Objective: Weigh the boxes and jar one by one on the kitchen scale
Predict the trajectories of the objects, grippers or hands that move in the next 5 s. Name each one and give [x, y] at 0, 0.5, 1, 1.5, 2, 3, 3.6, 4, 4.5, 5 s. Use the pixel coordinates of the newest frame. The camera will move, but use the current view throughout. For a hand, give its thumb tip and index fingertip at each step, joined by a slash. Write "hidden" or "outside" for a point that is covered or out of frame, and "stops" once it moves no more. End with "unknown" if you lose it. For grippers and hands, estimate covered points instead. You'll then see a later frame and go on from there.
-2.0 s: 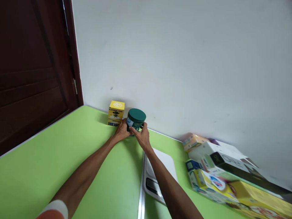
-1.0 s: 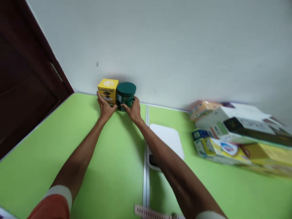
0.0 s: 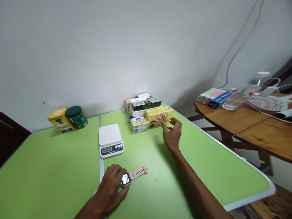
small white and yellow soap box: [139, 123] [139, 123] [139, 123] [139, 123] [139, 123] [140, 122] [119, 128] [106, 134] stops
left hand: [125, 184]/[129, 178] [125, 184]/[129, 180] [127, 185]/[128, 176] [125, 185]/[129, 176] [124, 185]/[129, 180] [138, 130]/[134, 121] [116, 138]/[111, 129] [106, 145]/[102, 132] [105, 149]/[97, 134] [104, 147]/[101, 138]
right hand: [162, 122]/[170, 118] [169, 120]/[174, 119] [153, 131]/[156, 128] [152, 131]/[154, 130] [151, 132]/[152, 130] [146, 128]/[147, 124] [125, 133]/[125, 131] [111, 138]/[114, 135] [117, 137]/[120, 128] [109, 141]/[112, 132]

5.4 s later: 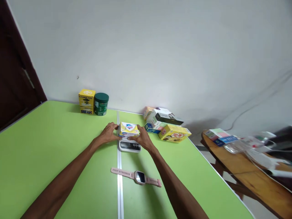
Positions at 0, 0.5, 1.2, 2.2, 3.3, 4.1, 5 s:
small white and yellow soap box: [129, 130] [101, 123] [84, 115] [83, 112] stops
long yellow snack box with red lettering: [174, 134] [174, 134] [174, 134] [174, 134] [135, 128] [129, 124] [102, 114]
left hand: [122, 139]/[120, 131] [96, 132]/[95, 125] [80, 121]/[79, 118] [151, 136]/[145, 124] [130, 139]/[124, 123] [121, 138]/[111, 123] [93, 121]/[86, 115]
right hand: [129, 137]/[134, 131] [100, 130]/[105, 123] [88, 121]/[89, 114] [195, 141]/[194, 141] [150, 134]/[145, 129] [130, 130]/[131, 123] [105, 116]/[108, 111]

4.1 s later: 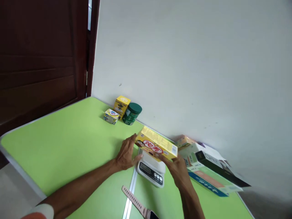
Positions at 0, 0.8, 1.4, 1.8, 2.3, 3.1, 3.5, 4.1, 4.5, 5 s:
long yellow snack box with red lettering: [156, 145] [129, 122] stops
black and white R&O box: [221, 167] [221, 167] [221, 167] [221, 167] [232, 168] [157, 158] [157, 158] [123, 130] [116, 125] [115, 124]
left hand: [141, 156]/[136, 135] [118, 125]/[113, 117] [125, 129]/[117, 115] [204, 165]/[192, 143] [225, 166]/[206, 143] [141, 152]/[135, 137] [142, 158]/[134, 139] [118, 130]/[110, 121] [110, 124]/[106, 117] [110, 121]/[100, 111]
right hand: [156, 152]/[157, 144] [131, 125]/[135, 121] [226, 184]/[232, 184] [262, 202]/[254, 194] [286, 201]/[263, 181] [189, 181]/[182, 171] [185, 180]/[178, 169] [135, 139]/[135, 133] [122, 130]/[125, 127] [131, 138]/[139, 130]

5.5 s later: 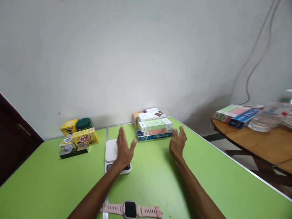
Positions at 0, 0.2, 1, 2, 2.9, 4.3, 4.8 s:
light green and white toothpaste box: [155, 125] [155, 124] [114, 147] [98, 145] [75, 150] [70, 150] [70, 150]
left hand: [133, 139]/[121, 128] [149, 130]/[137, 123] [105, 157]/[98, 146] [87, 156]/[79, 148] [66, 155]/[56, 154] [140, 134]/[130, 127] [149, 125]/[138, 122]
right hand: [176, 128]/[179, 124] [173, 125]/[171, 122] [125, 151]/[127, 144] [107, 147]/[112, 141] [89, 135]/[91, 132] [174, 130]/[176, 126] [170, 125]/[170, 124]

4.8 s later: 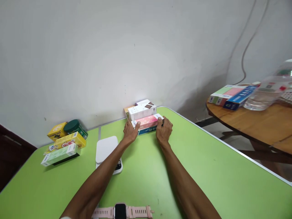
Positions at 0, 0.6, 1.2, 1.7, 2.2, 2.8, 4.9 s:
pink and white toothpaste box: [147, 122] [114, 135] [105, 149] [95, 150] [56, 153] stops
blue toothpaste box: [148, 130] [148, 130] [148, 130] [148, 130] [148, 130] [148, 130] [93, 144]
left hand: [138, 121]/[128, 118] [102, 137]/[100, 133] [83, 162]/[79, 153] [81, 164]/[76, 154] [42, 161]/[41, 158] [78, 158]/[74, 150] [74, 155]/[76, 147]
right hand: [160, 118]/[161, 116] [127, 138]/[129, 129] [127, 143]/[125, 144] [103, 149]/[108, 141] [57, 153]/[66, 144] [113, 141]/[115, 136] [108, 140]/[114, 134]

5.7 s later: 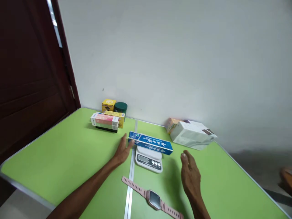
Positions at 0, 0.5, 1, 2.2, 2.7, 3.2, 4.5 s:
blue toothpaste box: [151, 143] [123, 119] [108, 115] stops
large white box with brown squares: [193, 135] [193, 135] [193, 135] [196, 136] [170, 131] [156, 137] [100, 130]
left hand: [133, 140]/[126, 134] [112, 120]/[105, 114] [96, 115]/[90, 110] unknown
right hand: [185, 154]/[183, 151] [139, 124]/[143, 121] [120, 118]/[124, 114] [217, 147]/[210, 143] [183, 147]/[184, 138] [182, 154]/[177, 149] [105, 139]/[113, 127]

